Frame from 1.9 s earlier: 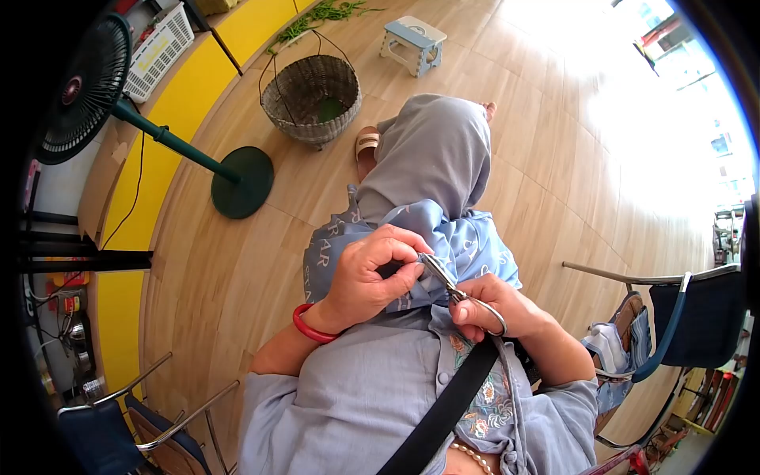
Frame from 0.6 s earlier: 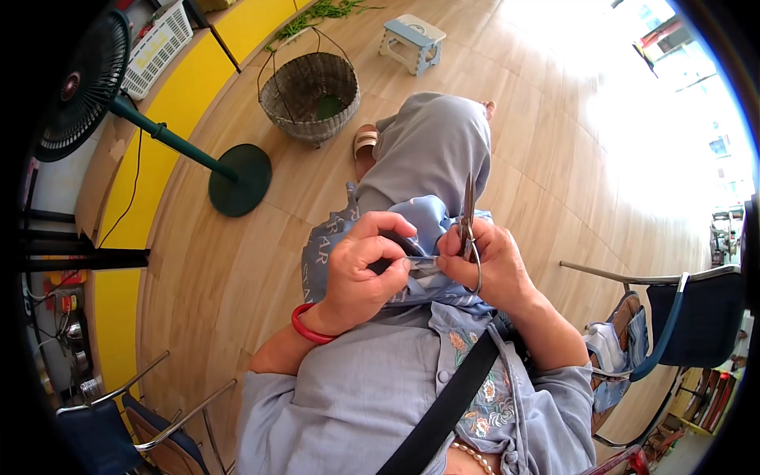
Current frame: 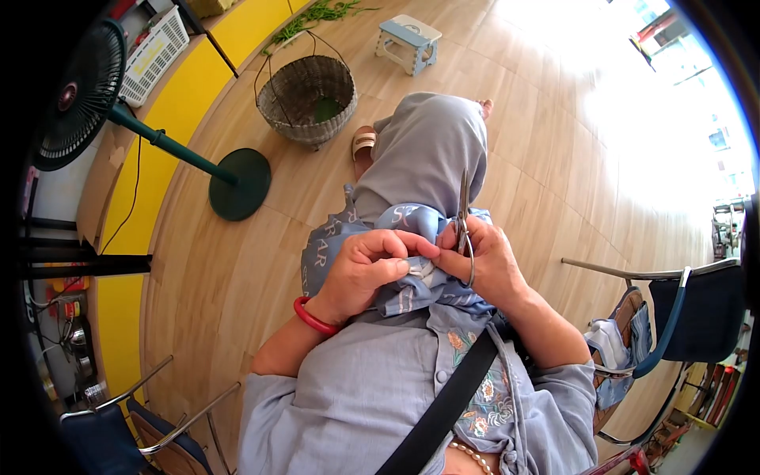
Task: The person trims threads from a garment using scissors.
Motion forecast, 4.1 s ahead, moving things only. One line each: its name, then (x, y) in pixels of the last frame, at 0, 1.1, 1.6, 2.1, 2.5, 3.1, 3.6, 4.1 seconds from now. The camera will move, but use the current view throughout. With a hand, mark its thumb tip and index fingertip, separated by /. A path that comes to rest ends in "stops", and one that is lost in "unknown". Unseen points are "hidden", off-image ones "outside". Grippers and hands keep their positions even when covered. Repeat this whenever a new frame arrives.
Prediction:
metal scissors: (463, 229) (460, 294) (453, 291) (475, 246) (460, 237) (458, 234) (459, 233) (482, 234)
left hand: (401, 267)/(402, 271) (403, 272)/(405, 273) (407, 276)/(405, 277) (413, 281)/(410, 280) (401, 275)/(397, 271) (424, 281)/(404, 268) (410, 261)/(403, 262) (408, 258)/(410, 262)
right hand: (434, 255)/(447, 252) (458, 297)/(475, 333) (444, 307)/(458, 331) (436, 271)/(459, 251) (428, 266)/(441, 255) (424, 264)/(438, 253) (432, 256)/(440, 248) (451, 252)/(460, 256)

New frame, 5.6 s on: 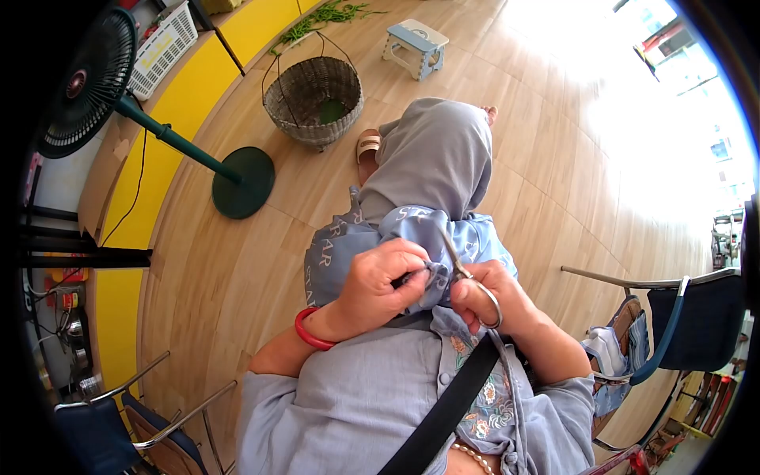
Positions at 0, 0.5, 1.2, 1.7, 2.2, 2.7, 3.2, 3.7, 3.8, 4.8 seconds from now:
metal scissors: (461, 272) (463, 241) (469, 238) (447, 257) (452, 243) (463, 298) (457, 292) (456, 291) (456, 291) (461, 254)
left hand: (420, 270)/(419, 266) (414, 267)/(412, 264) (402, 268)/(402, 270) (415, 278)/(409, 266) (419, 276)/(412, 275) (415, 266)/(411, 261) (416, 264)/(412, 258) (416, 263)/(412, 258) (416, 263)/(412, 258) (415, 272)/(414, 265)
right hand: (448, 287)/(458, 310) (432, 272)/(447, 260) (442, 268)/(454, 263) (427, 274)/(429, 268) (433, 264)/(440, 264) (476, 305)/(472, 337) (458, 296)/(468, 330) (457, 300)/(468, 329) (456, 300)/(468, 329) (428, 279)/(445, 258)

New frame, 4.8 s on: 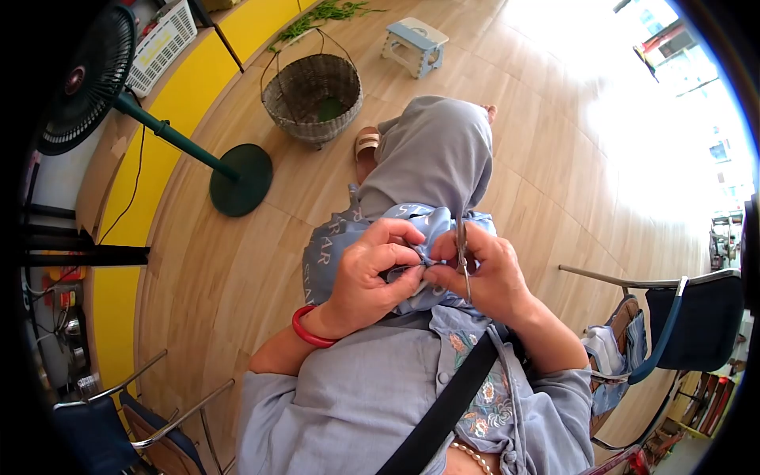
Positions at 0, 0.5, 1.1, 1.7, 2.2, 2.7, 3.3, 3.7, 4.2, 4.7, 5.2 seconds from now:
metal scissors: (462, 252) (470, 239) (469, 232) (462, 296) (454, 292) (448, 290) (486, 253) (475, 235) (472, 237) (458, 289) (454, 288)
left hand: (416, 270)/(415, 263) (401, 268)/(397, 264) (421, 270)/(413, 267) (418, 261)/(413, 258) (415, 264)/(410, 259) (414, 263)/(407, 258) (413, 267)/(410, 262) (399, 262)/(395, 259) (409, 270)/(408, 267) unknown
right hand: (428, 277)/(445, 256) (436, 270)/(450, 261) (436, 261)/(449, 253) (476, 297)/(476, 337) (455, 296)/(469, 333) (437, 306)/(453, 327) (439, 283)/(466, 261) (438, 261)/(453, 255) (440, 257)/(457, 256) (463, 288)/(465, 338) (453, 288)/(466, 335)

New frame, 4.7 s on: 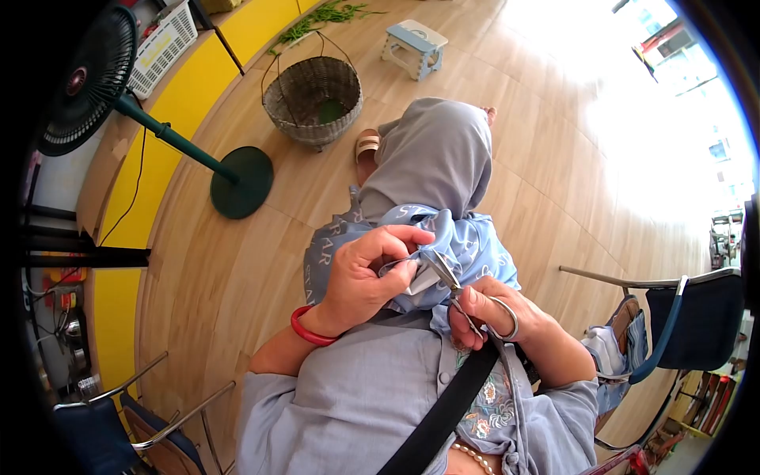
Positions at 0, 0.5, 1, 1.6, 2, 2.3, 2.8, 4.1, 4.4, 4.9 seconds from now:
metal scissors: (458, 290) (454, 289) (456, 275) (461, 239) (472, 239) (464, 242) (470, 232) (453, 291) (451, 289) (453, 276)
right hand: (463, 288)/(466, 338) (453, 288)/(467, 335) (447, 284)/(458, 319) (429, 270)/(445, 256) (437, 264)/(449, 256) (432, 269)/(441, 259) (439, 255)/(448, 249) (455, 293)/(466, 335) (450, 294)/(464, 332) (440, 295)/(453, 316)

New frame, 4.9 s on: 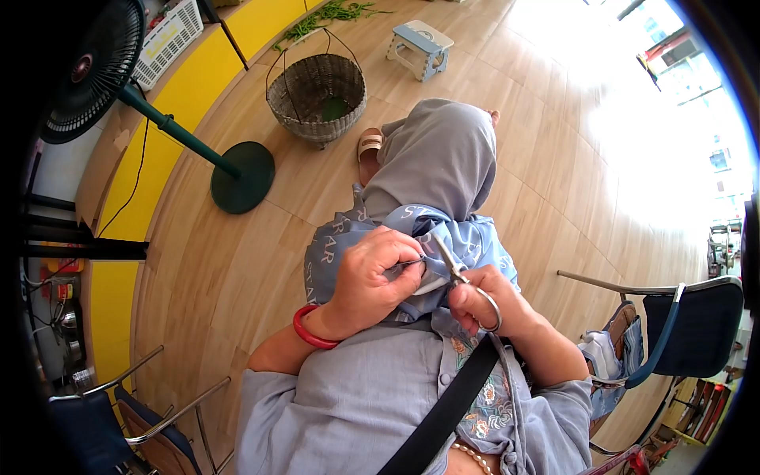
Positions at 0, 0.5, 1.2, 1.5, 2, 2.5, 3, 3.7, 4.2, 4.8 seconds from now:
metal scissors: (457, 277) (457, 252) (475, 234) (467, 240) (470, 237) (472, 239) (472, 236) (455, 295) (453, 295) (460, 283)
left hand: (415, 264)/(414, 260) (410, 263)/(411, 259) (399, 257)/(397, 262) (406, 262)/(407, 258) (411, 271)/(406, 267) (407, 269)/(402, 267) (405, 269)/(406, 270) (408, 269)/(407, 266) (408, 268)/(407, 267) (413, 273)/(411, 268)
right hand: (445, 295)/(456, 317) (430, 270)/(446, 258) (448, 263)/(459, 257) (443, 271)/(453, 265) (444, 265)/(454, 259) (446, 259)/(458, 253) (444, 258)/(459, 255) (473, 293)/(472, 340) (463, 291)/(468, 337) (450, 302)/(462, 324)

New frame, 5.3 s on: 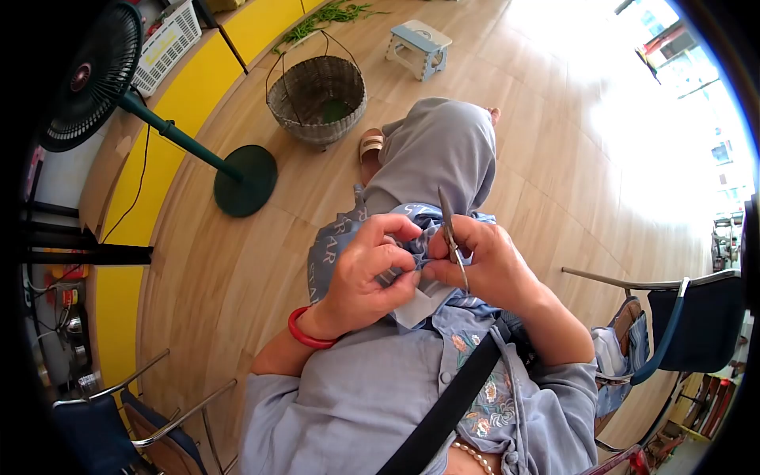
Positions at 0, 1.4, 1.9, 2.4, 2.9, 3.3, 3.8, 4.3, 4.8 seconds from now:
metal scissors: (452, 242) (543, 232) (475, 208) (454, 190) (470, 178) (515, 216) (474, 233) stops
blue garment with white lettering: (412, 261) (412, 255) (407, 235) (415, 239) (430, 239) (439, 234) stops
left hand: (412, 274)/(407, 268) (432, 297)/(437, 262) (385, 151)/(398, 134) (421, 203)/(421, 191) (431, 188)/(426, 192) (438, 187)/(436, 192) (441, 192)/(437, 195) stops
right hand: (430, 271)/(444, 254) (498, 271)/(519, 252) (444, 225)/(459, 219) (427, 208)/(440, 206) (449, 196)/(457, 194) (526, 192)/(495, 221) (479, 233)/(476, 274) (476, 232)/(475, 272) (471, 238)/(470, 270)

